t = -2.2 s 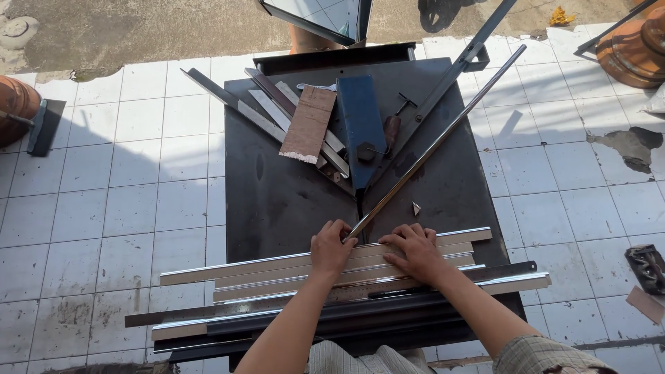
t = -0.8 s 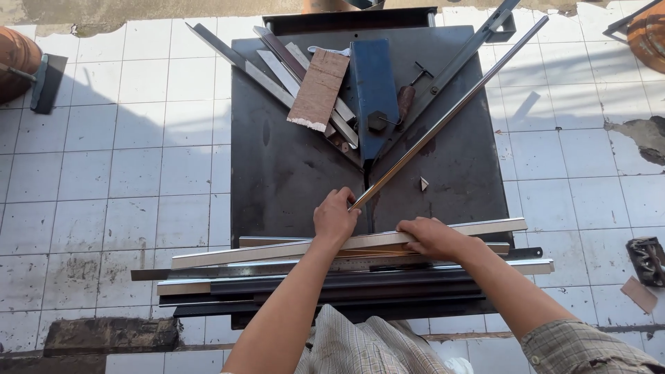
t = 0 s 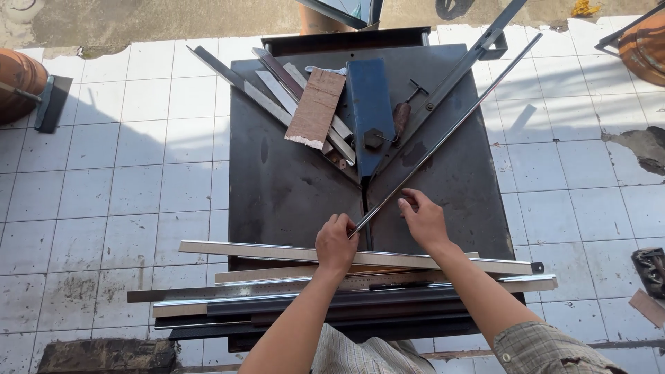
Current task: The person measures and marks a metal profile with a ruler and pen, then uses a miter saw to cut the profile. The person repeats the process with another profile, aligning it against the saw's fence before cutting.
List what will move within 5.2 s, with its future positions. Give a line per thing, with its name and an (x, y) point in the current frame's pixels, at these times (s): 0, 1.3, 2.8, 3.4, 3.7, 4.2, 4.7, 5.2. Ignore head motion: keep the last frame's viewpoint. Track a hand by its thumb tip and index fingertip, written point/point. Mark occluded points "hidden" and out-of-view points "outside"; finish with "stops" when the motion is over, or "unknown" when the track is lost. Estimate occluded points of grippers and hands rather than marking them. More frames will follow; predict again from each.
beige and chrome frame profile: (445, 135) (451, 108) (458, 115) (486, 82) (485, 81) (486, 79) (479, 90) (459, 98)
dark metal sliding stop block: (492, 47) (492, 47) (492, 47) (490, 44) (501, 38) (519, 18) (531, 8) (531, 8)
left hand: (356, 236)/(353, 230) (369, 266)/(367, 249) (497, 141)/(497, 112) (505, 102)/(500, 71) (504, 103)/(497, 72) (502, 104)/(494, 75) (501, 105)/(494, 76) (491, 112)/(482, 93)
right hand: (401, 201)/(404, 192) (395, 162)/(410, 143) (536, 77)/(527, 84) (476, 41)/(481, 41) (487, 21)/(486, 9) (498, 24)/(497, 17) (522, 28)/(523, 21) (498, 61)/(498, 52)

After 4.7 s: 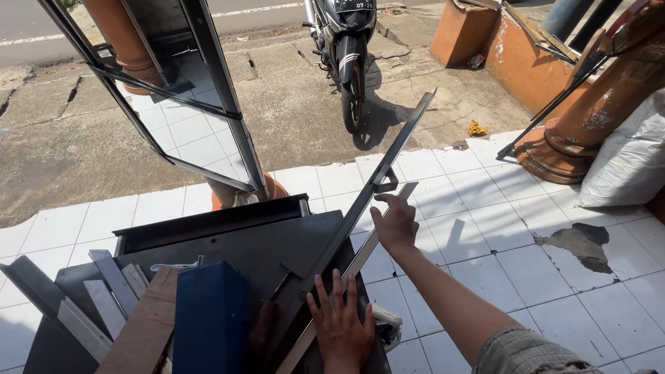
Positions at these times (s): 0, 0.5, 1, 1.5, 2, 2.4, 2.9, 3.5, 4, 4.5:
beige and chrome frame profile: (338, 291) (327, 292) (333, 279) (337, 271) (337, 270) (333, 274) (274, 335) outside outside (281, 354)
dark metal sliding stop block: (384, 181) (384, 181) (384, 181) (385, 181) (394, 170) (396, 161) stops
left hand: (370, 306)/(350, 274) (365, 310)/(348, 289) (363, 310)/(341, 281) (362, 309)/(342, 280) (361, 306)/(342, 279) (367, 301)/(344, 269) outside outside outside outside
right hand: (375, 209)/(375, 200) (362, 243)/(364, 229) (366, 209)/(387, 191) (375, 169)/(366, 173) (371, 181)/(375, 160) (380, 182)/(388, 170) outside/(302, 373) outside outside outside

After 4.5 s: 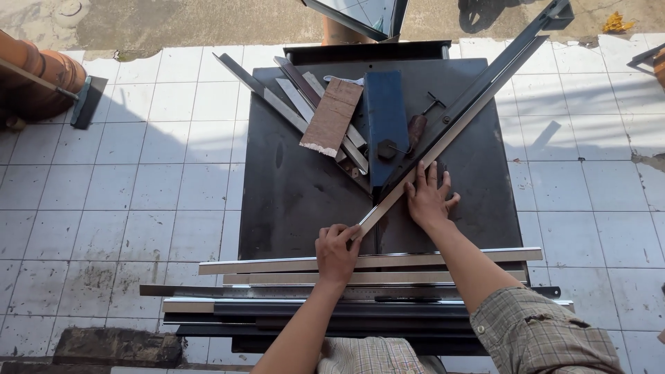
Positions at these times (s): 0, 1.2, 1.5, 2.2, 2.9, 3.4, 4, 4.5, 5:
beige and chrome frame profile: (449, 137) (454, 128) (454, 126) (459, 118) (461, 118) (460, 118) (459, 118) (458, 102) (462, 112)
left hand: (359, 239)/(357, 229) (364, 226)/(358, 225) (347, 210)/(330, 184) (348, 210)/(328, 185) (347, 210)/(328, 186) (348, 210)/(328, 186) (348, 210)/(328, 186) (348, 190)/(329, 168) (350, 204)/(329, 180)
right hand: (409, 182)/(421, 164) (414, 174)/(427, 157) (414, 170)/(424, 152) (408, 171)/(424, 154) (408, 170)/(423, 153) (404, 177)/(418, 158) (403, 177)/(419, 156) (404, 159)/(419, 138) (406, 171)/(420, 151)

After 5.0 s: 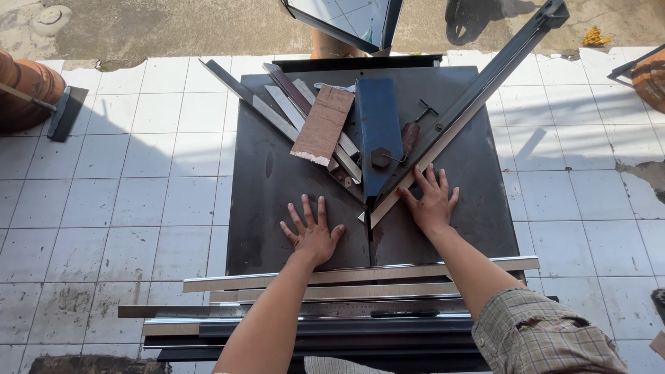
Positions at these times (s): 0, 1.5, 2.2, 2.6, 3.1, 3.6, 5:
beige and chrome frame profile: (457, 127) (450, 152) (459, 138) stops
left hand: (343, 223)/(321, 198) (345, 229)/(323, 203) (349, 236)/(323, 203) (370, 225)/(322, 205) (344, 235)/(300, 206) stops
right hand: (401, 188)/(415, 167) (429, 166)/(445, 147) (420, 173)/(439, 161) (404, 191)/(422, 171) (408, 189)/(421, 172) (404, 193)/(418, 174) (404, 193)/(418, 175)

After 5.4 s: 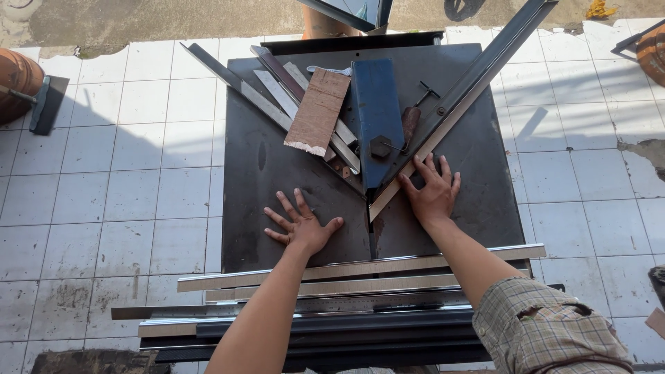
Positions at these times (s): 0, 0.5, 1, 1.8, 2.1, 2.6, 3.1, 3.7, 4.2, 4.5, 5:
beige and chrome frame profile: (460, 112) (460, 95) (463, 129) (469, 137) (466, 135) (460, 127) (462, 123) (462, 122) (460, 121) (462, 111) (459, 94)
left hand: (341, 220)/(295, 191) (341, 202)/(295, 174) (343, 232)/(296, 201) stops
right hand: (401, 177)/(416, 158) (398, 159)/(413, 141) (405, 200)/(414, 177) (406, 217)/(403, 212) (401, 219)/(399, 213) (412, 186)/(420, 169) (405, 183)/(422, 160) (402, 185)/(420, 161) (403, 185)/(419, 160) (403, 175)/(419, 150) (401, 158)/(417, 134)

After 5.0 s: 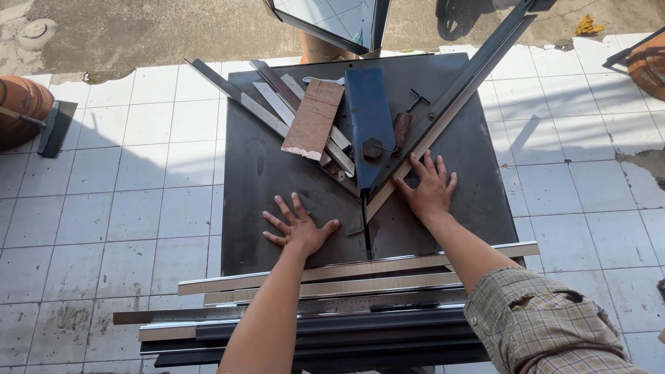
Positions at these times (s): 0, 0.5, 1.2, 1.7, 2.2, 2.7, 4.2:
beige and chrome frame profile: (450, 117) (462, 151) (482, 171) (494, 233) (526, 233) (525, 247) (529, 250)
small dark profile sliver: (355, 231) (355, 231) (353, 260) (290, 238) stops
left hand: (337, 222)/(292, 195) (341, 248)/(293, 218) (343, 265)/(346, 265) (410, 281)/(405, 257) (450, 291)/(435, 292) (451, 307)/(435, 301) (444, 307)/(432, 301)
right hand: (396, 179)/(411, 155) (416, 214)/(422, 193) (445, 226)/(436, 221) (425, 267)/(412, 254) (422, 196)/(424, 165) (426, 216)/(419, 186) (373, 243)/(370, 230)

